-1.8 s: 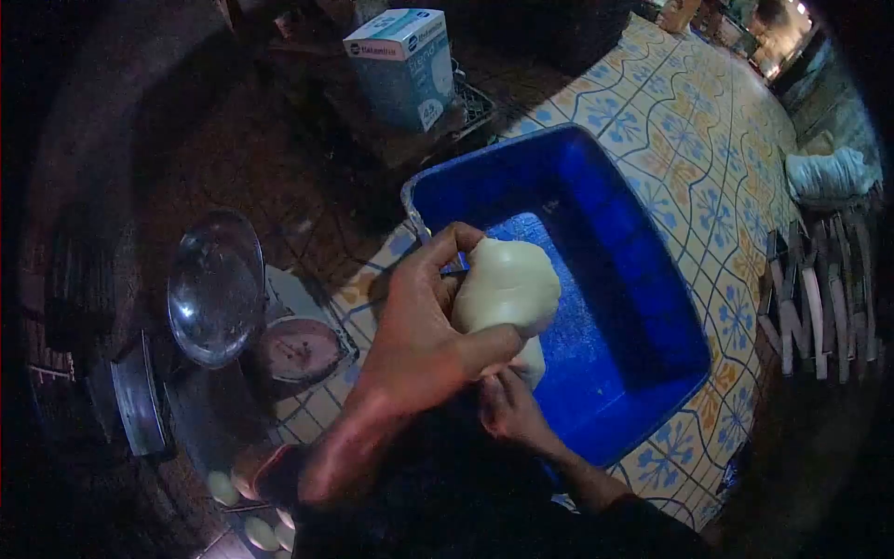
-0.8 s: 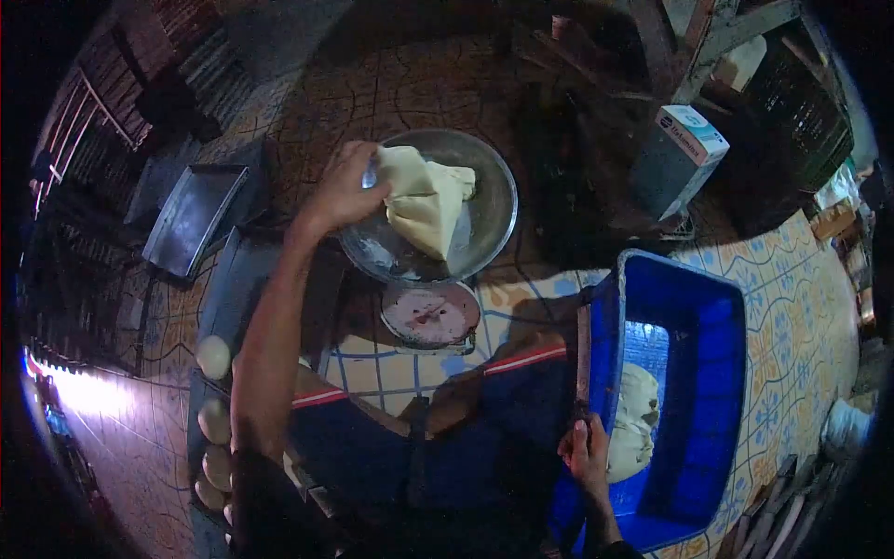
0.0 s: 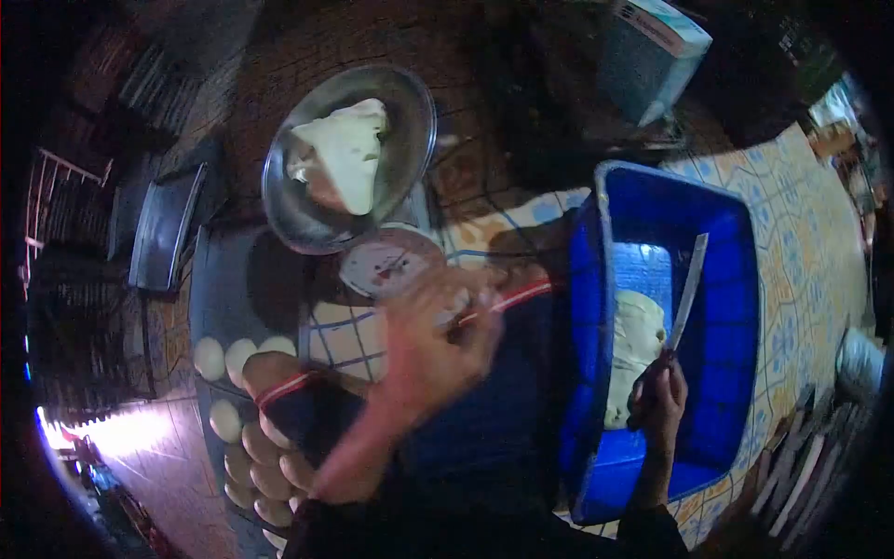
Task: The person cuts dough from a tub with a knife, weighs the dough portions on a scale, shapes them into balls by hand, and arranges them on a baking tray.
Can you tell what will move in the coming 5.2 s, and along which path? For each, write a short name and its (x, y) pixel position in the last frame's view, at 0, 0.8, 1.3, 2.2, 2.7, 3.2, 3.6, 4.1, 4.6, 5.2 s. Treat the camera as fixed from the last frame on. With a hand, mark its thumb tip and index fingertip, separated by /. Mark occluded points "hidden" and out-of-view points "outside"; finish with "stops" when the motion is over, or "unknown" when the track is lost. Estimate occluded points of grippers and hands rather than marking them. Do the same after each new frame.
long knife: (686, 300) (645, 329) (666, 385) (658, 329) (669, 314) hidden hidden hidden hidden hidden
dough portion: (342, 154) (342, 154) (342, 154) (342, 154) (342, 154) (326, 153) (357, 147) (401, 380) stops
large dough mass: (636, 352) (649, 349) (642, 358) (630, 373) (630, 373) (630, 373) (630, 373) (630, 373) (630, 373) hidden
left hand: (494, 302)/(498, 280) (656, 367)/(655, 361) (673, 340)/(677, 321) (228, 235)/(217, 229) (257, 269)/(251, 260) (308, 203)/(295, 190) (286, 211)/(284, 211) (276, 355)/(302, 337) (323, 361)/(340, 346) (322, 363)/(344, 359)
right hand: (668, 366)/(655, 367) (665, 375)/(654, 386) (677, 412)/(669, 428) (669, 368)/(664, 376) (668, 356)/(665, 359) (290, 224)/(275, 203) (287, 143)/(290, 134) (342, 378)/(325, 362) (394, 348)/(391, 357) (371, 339)/(372, 345)

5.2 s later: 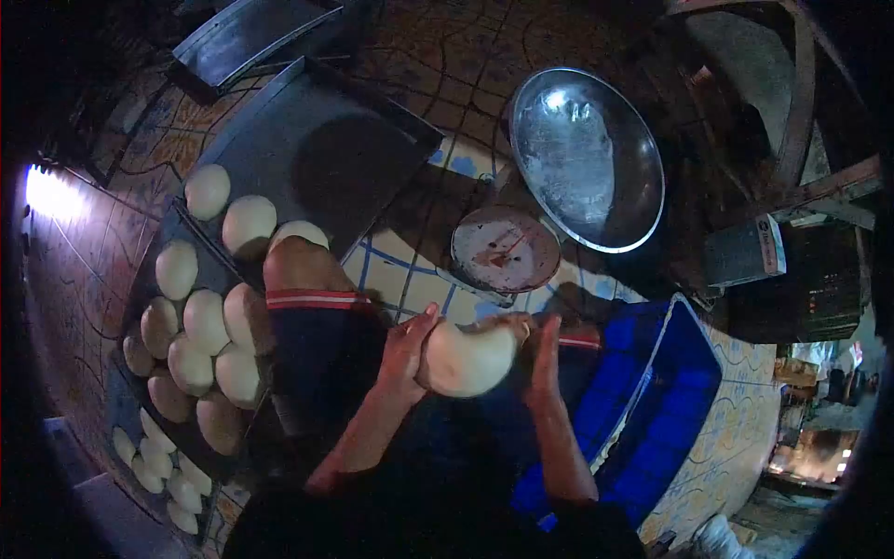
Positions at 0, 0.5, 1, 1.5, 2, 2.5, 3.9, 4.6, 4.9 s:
long knife: hidden hidden hidden hidden hidden hidden (675, 429) (648, 428) (669, 413)
dough portion: (468, 358) (480, 344) (477, 367) (479, 396) (511, 323) (338, 199) hidden hidden hidden
dough portion: hidden hidden hidden hidden hidden hidden hidden (650, 434) (693, 435)
large dough mass: hidden hidden hidden hidden hidden hidden (628, 451) (604, 449) (604, 449)
left hand: (431, 308)/(450, 316) (447, 324)/(453, 323) (458, 328)/(463, 333) (471, 437)/(507, 336) (465, 340)/(456, 313) (301, 295)/(257, 269) (622, 458)/(643, 442) (675, 442)/(683, 424) (717, 455)/(731, 423)
right hand: (529, 324)/(499, 323) (512, 324)/(503, 313) (476, 357)/(485, 322) (474, 374)/(478, 332) (530, 326)/(511, 299) (318, 232)/(321, 200) (648, 460)/(656, 454) (626, 467)/(643, 445) (621, 473)/(643, 455)

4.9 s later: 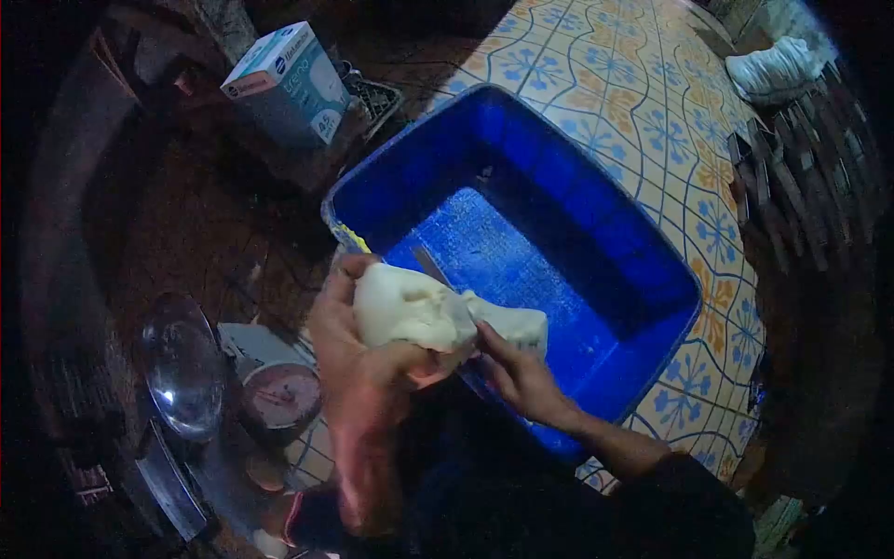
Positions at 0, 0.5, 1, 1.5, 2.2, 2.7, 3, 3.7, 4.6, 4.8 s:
long knife: (436, 274) (360, 356) (301, 421) (349, 307) (420, 329) (465, 340) (452, 322) (425, 286) hidden hidden
dough portion: (412, 319) (235, 343) (163, 360) (195, 390) stops
large dough mass: (510, 333) (510, 333) (510, 333) (510, 333) (478, 290) (479, 322) (459, 361) stops
small dough piece: hidden hidden hidden hidden hidden hidden (423, 232) (186, 366) (186, 366) hidden
left hand: (406, 345)/(379, 264) (201, 404)/(158, 313) (158, 383)/(133, 346) (186, 438)/(142, 409) (522, 294)/(517, 279) (491, 276)/(484, 265) (391, 295)/(344, 258) (221, 445)/(215, 442) (221, 459)/(216, 459) (199, 437)/(189, 422)
right hand: (497, 372)/(486, 329) (391, 374)/(373, 344) (410, 405)/(379, 384) (459, 308)/(458, 270) (540, 245)/(540, 215) (498, 317)/(494, 300) (514, 330)/(507, 303) (508, 292)/(499, 267) (334, 356)/(309, 349) (199, 431)/(186, 429)

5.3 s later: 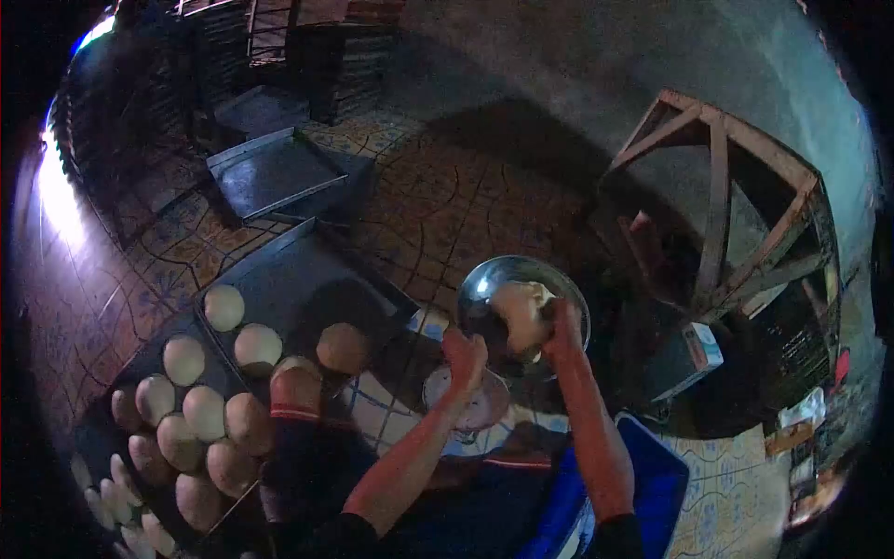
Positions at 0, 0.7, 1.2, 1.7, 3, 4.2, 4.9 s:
dough portion: (522, 316) (456, 461) (441, 469) (451, 485) (474, 465) (451, 495) (431, 494)
left hand: (473, 334)/(468, 317) (437, 433)/(452, 428) (400, 434)/(429, 436) (414, 447)/(428, 450) (513, 476)/(505, 448) (486, 447)/(499, 463) (402, 453)/(415, 406)
right hand: (544, 298)/(541, 293) (537, 439)/(520, 423) (504, 441)/(491, 438) (506, 449)/(493, 444) (507, 472)/(503, 470) (519, 474)/(524, 457) (437, 452)/(444, 445)

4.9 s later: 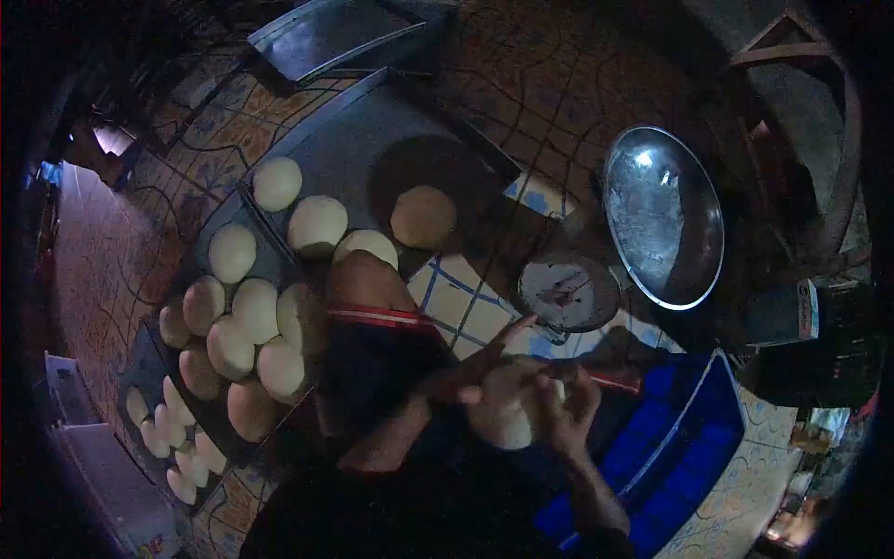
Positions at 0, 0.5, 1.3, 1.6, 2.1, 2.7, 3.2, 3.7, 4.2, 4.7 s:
long knife: hidden hidden hidden hidden (624, 456) (695, 493) (650, 463) (658, 435) (606, 415) (669, 428)
dough portion: (508, 405) (525, 330) (372, 189) stops
dough portion: hidden hidden hidden hidden hidden hidden (659, 469) (681, 431) (795, 342) (667, 225)
large dough mass: (633, 476) (633, 476) (633, 476) (633, 476) (633, 476) (584, 463) (649, 510) (675, 478) (670, 462) (670, 462)
left hand: (498, 384)/(517, 309) (504, 346)/(496, 323) (454, 301)/(459, 262) (618, 524)/(655, 482) (692, 508)/(684, 501) (614, 445)/(619, 435) (692, 489)/(703, 476) (733, 464)/(737, 435) (825, 451)/(873, 347) (709, 258)/(723, 207)
right hand: (541, 382)/(549, 370) (573, 339)/(570, 294) (470, 302)/(470, 256) (701, 427)/(707, 409) (619, 500)/(632, 491) (679, 510)/(681, 508) (646, 515)/(639, 513) (642, 497)/(640, 495) (610, 476)/(602, 474) (666, 471)/(655, 473)

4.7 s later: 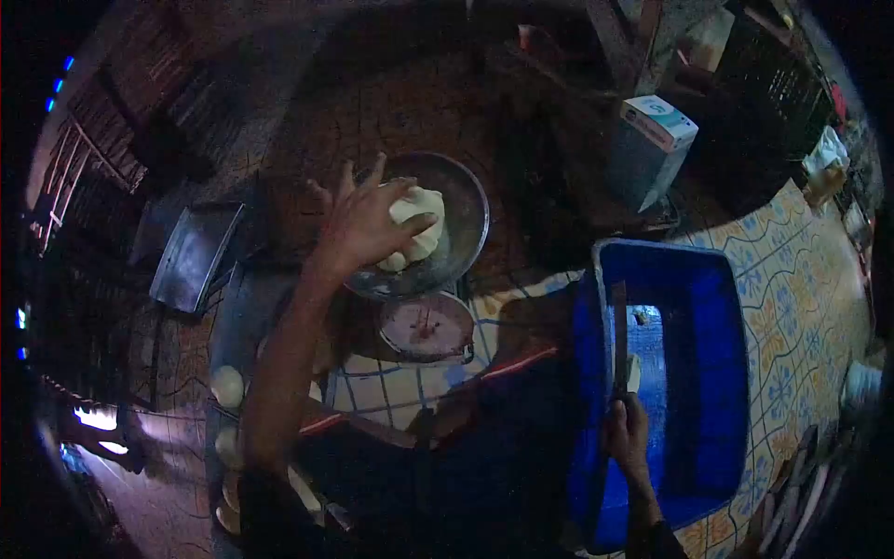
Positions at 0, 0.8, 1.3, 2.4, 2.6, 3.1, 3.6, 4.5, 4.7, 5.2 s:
long knife: (619, 349) (692, 350) (640, 428) (647, 365) (648, 356) (568, 241) (407, 215) (714, 333) (761, 363) (703, 364)
dough portion: (413, 226) (409, 232) (409, 232) (409, 232) (409, 232) (418, 232) (419, 225) (404, 248) stops
large dough mass: (633, 375) (609, 397) (624, 387) stops
small dough piece: hidden hidden (669, 358) (409, 208) (409, 208) (409, 208) hidden hidden hidden hidden
small dough scrap: hidden hidden hidden hidden hidden hidden hidden (539, 342) (685, 345) hidden
left hand: (416, 231)/(400, 184) (635, 381)/(630, 365) (679, 365)/(671, 356) (352, 206)/(345, 202) (359, 220)/(345, 210) (397, 241)/(391, 231) (380, 238)/(378, 231) (573, 381)/(551, 313) (682, 396)/(686, 344) (645, 415)/(653, 394)
right hand: (620, 398)/(613, 407) (686, 389)/(679, 394) (645, 442)/(632, 451) unknown

